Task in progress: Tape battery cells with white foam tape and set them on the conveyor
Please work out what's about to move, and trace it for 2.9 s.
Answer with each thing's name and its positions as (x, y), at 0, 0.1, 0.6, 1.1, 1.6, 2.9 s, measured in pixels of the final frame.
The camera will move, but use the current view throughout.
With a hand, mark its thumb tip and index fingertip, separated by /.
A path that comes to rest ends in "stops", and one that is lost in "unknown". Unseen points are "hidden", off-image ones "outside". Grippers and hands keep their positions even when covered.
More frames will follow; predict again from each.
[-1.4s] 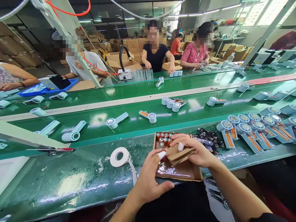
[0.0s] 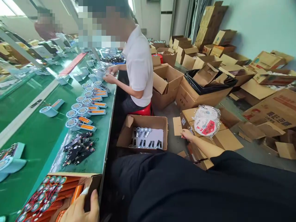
folded brown cardboard piece: (178, 126) (171, 131) (203, 71) hidden hidden hidden
right hand: (175, 130)/(175, 130) (174, 135)/(174, 135) (190, 79)/(190, 80) (105, 154)/(106, 154) outside outside

